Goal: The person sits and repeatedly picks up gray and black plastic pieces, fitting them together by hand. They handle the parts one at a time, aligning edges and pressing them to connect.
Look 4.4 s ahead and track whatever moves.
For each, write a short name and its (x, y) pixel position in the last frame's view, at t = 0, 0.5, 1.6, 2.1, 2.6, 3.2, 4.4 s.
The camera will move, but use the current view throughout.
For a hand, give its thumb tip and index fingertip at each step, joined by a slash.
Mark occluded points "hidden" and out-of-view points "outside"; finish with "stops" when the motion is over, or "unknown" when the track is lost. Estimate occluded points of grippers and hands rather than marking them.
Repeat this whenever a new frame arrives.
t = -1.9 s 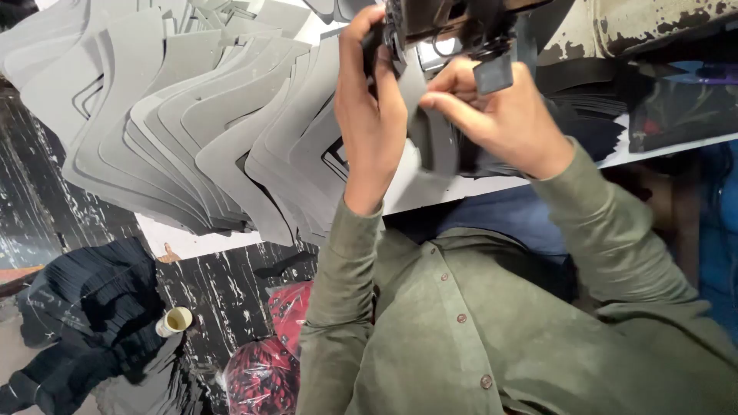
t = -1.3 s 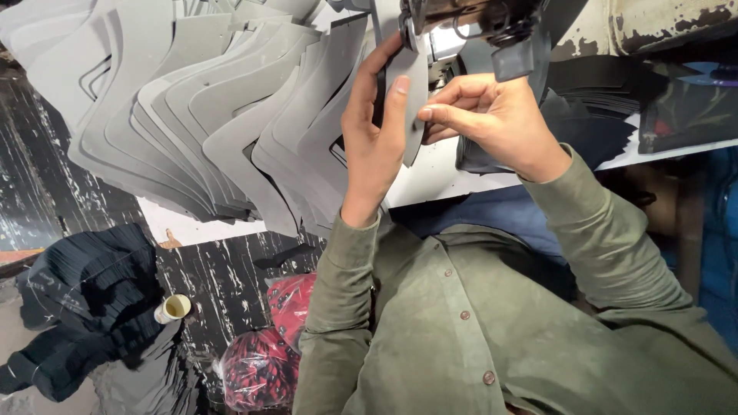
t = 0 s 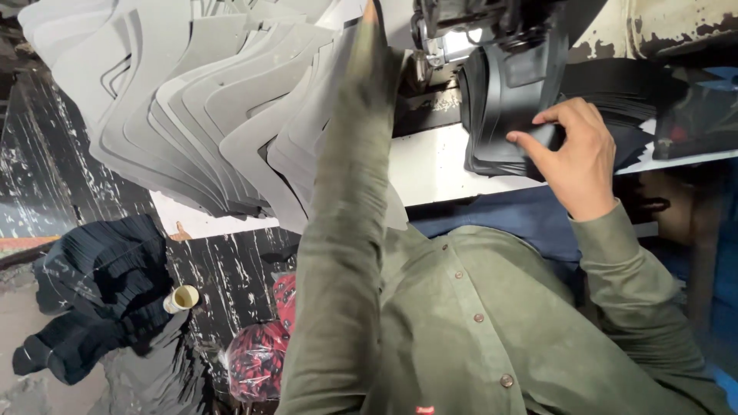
gray L-shaped piece: hidden (331, 148) (383, 151) (415, 202) (395, 186) (402, 165) (425, 84)
black L-shaped piece: (521, 121) (507, 126) (384, 204) (397, 224) hidden hidden hidden
left hand: (398, 40)/(394, 21) (328, 112)/(314, 93) (366, 163)/(366, 151) (394, 114)/(413, 90) (406, 82)/(404, 63) (406, 70)/(400, 37) (391, 55)/(379, 18)
right hand: (513, 137)/(542, 130) (523, 137)/(531, 143) (395, 169)/(399, 165) (439, 214)/(429, 209) (401, 199)/(406, 195) (425, 168)/(420, 165) (449, 90)/(455, 85)

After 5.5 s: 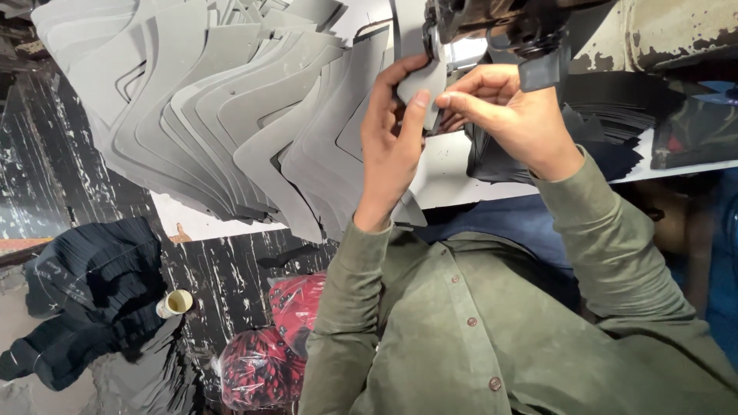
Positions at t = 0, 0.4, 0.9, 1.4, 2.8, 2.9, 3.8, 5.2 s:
gray L-shaped piece: (417, 63) (416, 44) hidden hidden hidden hidden hidden hidden
gray L-shaped piece: hidden hidden (359, 120) (291, 151) (407, 191) (408, 186) (435, 129) (420, 61)
black L-shaped piece: hidden hidden (545, 123) (477, 143) hidden hidden (408, 109) hidden
left hand: (424, 98)/(420, 63) (421, 44)/(424, 33) (363, 116)/(341, 94) (284, 159)/(273, 157) (430, 89)/(429, 68) (427, 76)/(424, 63) (445, 146)/(422, 107) (416, 106)/(411, 68)
right hand: (452, 98)/(447, 99) (473, 80)/(463, 75) (563, 125)/(576, 123) (489, 154)/(488, 151) (425, 203)/(422, 200) (427, 196)/(424, 194) (462, 133)/(463, 122) (451, 114)/(445, 116)

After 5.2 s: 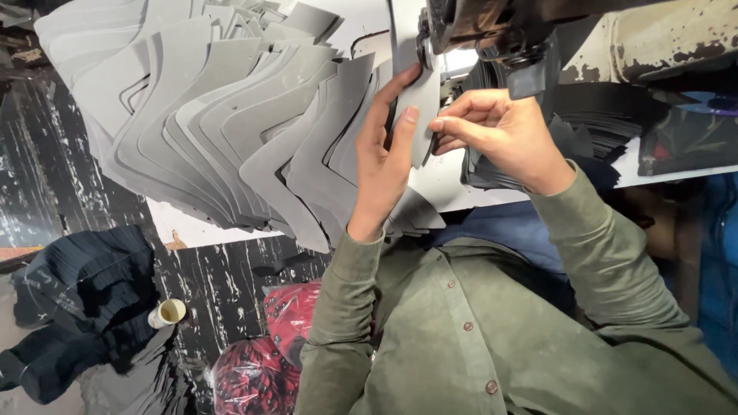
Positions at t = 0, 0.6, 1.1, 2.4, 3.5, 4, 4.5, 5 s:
gray L-shaped piece: hidden hidden hidden (428, 234) (405, 206) (419, 186) (442, 136) (445, 99)
black L-shaped piece: hidden hidden (538, 158) (410, 241) (422, 197) (434, 172) (417, 149) (409, 107)
left hand: (411, 112)/(407, 76) (424, 74)/(423, 51) (392, 106)/(372, 68) (394, 154)/(427, 134) (426, 98)/(416, 73) (427, 94)/(420, 68) (452, 159)/(432, 125) (434, 104)/(420, 73)
right hand: (446, 120)/(439, 122) (459, 101)/(449, 100) (532, 161)/(557, 155) (454, 242)/(456, 236) (425, 219)/(425, 215) (443, 192)/(441, 188) (481, 134)/(481, 124) (495, 104)/(500, 96)

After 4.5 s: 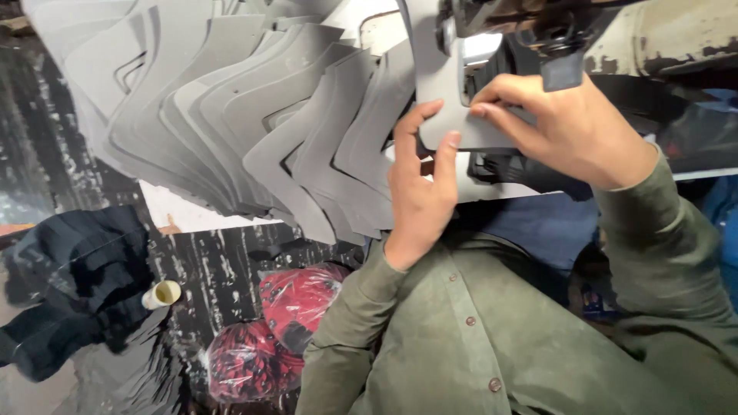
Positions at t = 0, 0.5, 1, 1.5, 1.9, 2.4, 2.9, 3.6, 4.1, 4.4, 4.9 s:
gray L-shaped piece: (444, 115) (449, 76) (429, 59) (423, 57) (425, 32) hidden hidden hidden hidden hidden hidden
gray L-shaped piece: hidden hidden hidden hidden hidden hidden (326, 146) (337, 187) (428, 217) (422, 199) (406, 186)
black L-shaped piece: (417, 129) (410, 84) hidden hidden hidden hidden hidden hidden hidden hidden hidden
black L-shaped piece: hidden hidden hidden hidden hidden (532, 137) (553, 137) (433, 151) (412, 232) hidden hidden
left hand: (454, 140)/(434, 104) (437, 81)/(423, 48) (426, 77)/(418, 36) (423, 95)/(417, 51) (437, 45)/(434, 25) (408, 87)/(389, 53) (339, 165)/(317, 154) (330, 190)/(325, 179) (394, 132)/(421, 110) (425, 117)/(430, 76) (426, 71)/(427, 54)
right hand: (485, 114)/(485, 103) (501, 81)/(507, 73) (455, 117)/(450, 117) (454, 100)/(448, 101) (483, 83)/(471, 79) (527, 151)/(566, 134) (570, 136)/(576, 136) (454, 167)/(451, 160) (456, 225)/(446, 215) (440, 213)/(432, 207) (427, 192)/(424, 190)

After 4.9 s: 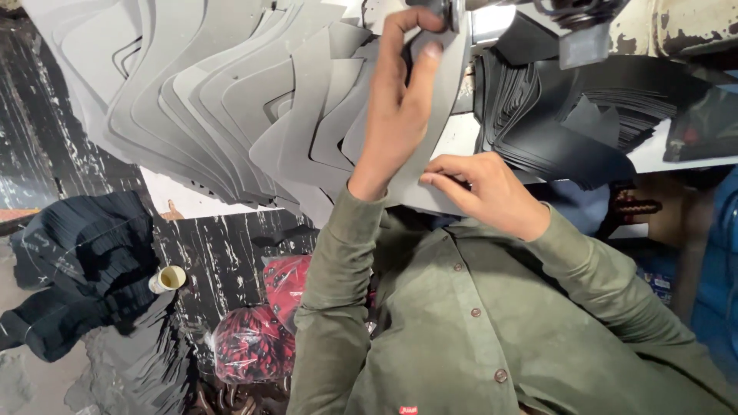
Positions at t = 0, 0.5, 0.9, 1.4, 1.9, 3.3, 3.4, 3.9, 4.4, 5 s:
gray L-shaped piece: (411, 175) (430, 156) (444, 101) (459, 56) (454, 57) hidden hidden hidden hidden hidden
gray L-shaped piece: hidden hidden hidden hidden hidden hidden hidden (341, 187) (411, 193) (415, 163)
black L-shaped piece: hidden hidden hidden hidden hidden (552, 139) (557, 132) (479, 138) (402, 153) (431, 174)
left hand: (434, 50)/(436, 30) (443, 55)/(436, 19) (453, 100)/(435, 61) (447, 65)/(426, 24) (431, 27)/outside (420, 51)/(396, 12) (391, 97)/(371, 62) (319, 167)/(309, 149) (379, 169)/(381, 161) (407, 173)/(397, 152)
right hand: (432, 181)/(429, 178) (456, 159)/(449, 153) (476, 105)/(472, 100) (514, 44)/(528, 33) (468, 95)/(462, 95) (568, 127)/(578, 126) (586, 120)/(591, 122) (500, 150)/(497, 141) (424, 195)/(426, 193) (443, 168)/(440, 167)

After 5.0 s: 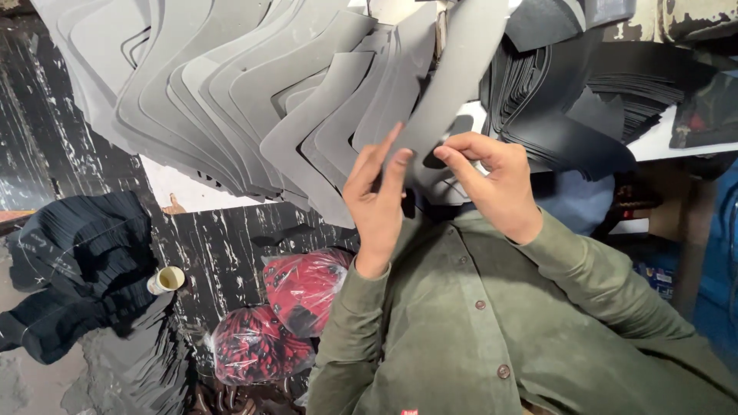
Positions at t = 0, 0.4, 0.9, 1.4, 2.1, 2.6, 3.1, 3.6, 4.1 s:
gray L-shaped piece: (417, 148) (418, 147) (441, 195) (422, 177) (436, 143) (453, 88) (470, 36) (456, 38) (444, 26)
black L-shaped piece: (434, 159) (420, 192) (427, 221) (420, 196) (411, 162) (433, 108) (430, 56) hidden hidden
left hand: (409, 158)/(399, 136) (400, 154)/(405, 147) (420, 91)/(443, 72) (451, 76)/(453, 38) (452, 29)/outside (463, 93)/(445, 48) (462, 47)/(441, 6) (438, 8)/outside (441, 42)/(436, 8)
right hand: (446, 153)/(443, 151) (430, 163)/(432, 160) (468, 203)/(461, 197) (431, 188)/(430, 182) (459, 142)/(452, 139) (489, 82)/(484, 78) (526, 20)/outside (470, 75)/(462, 76) (473, 60)/(466, 64)

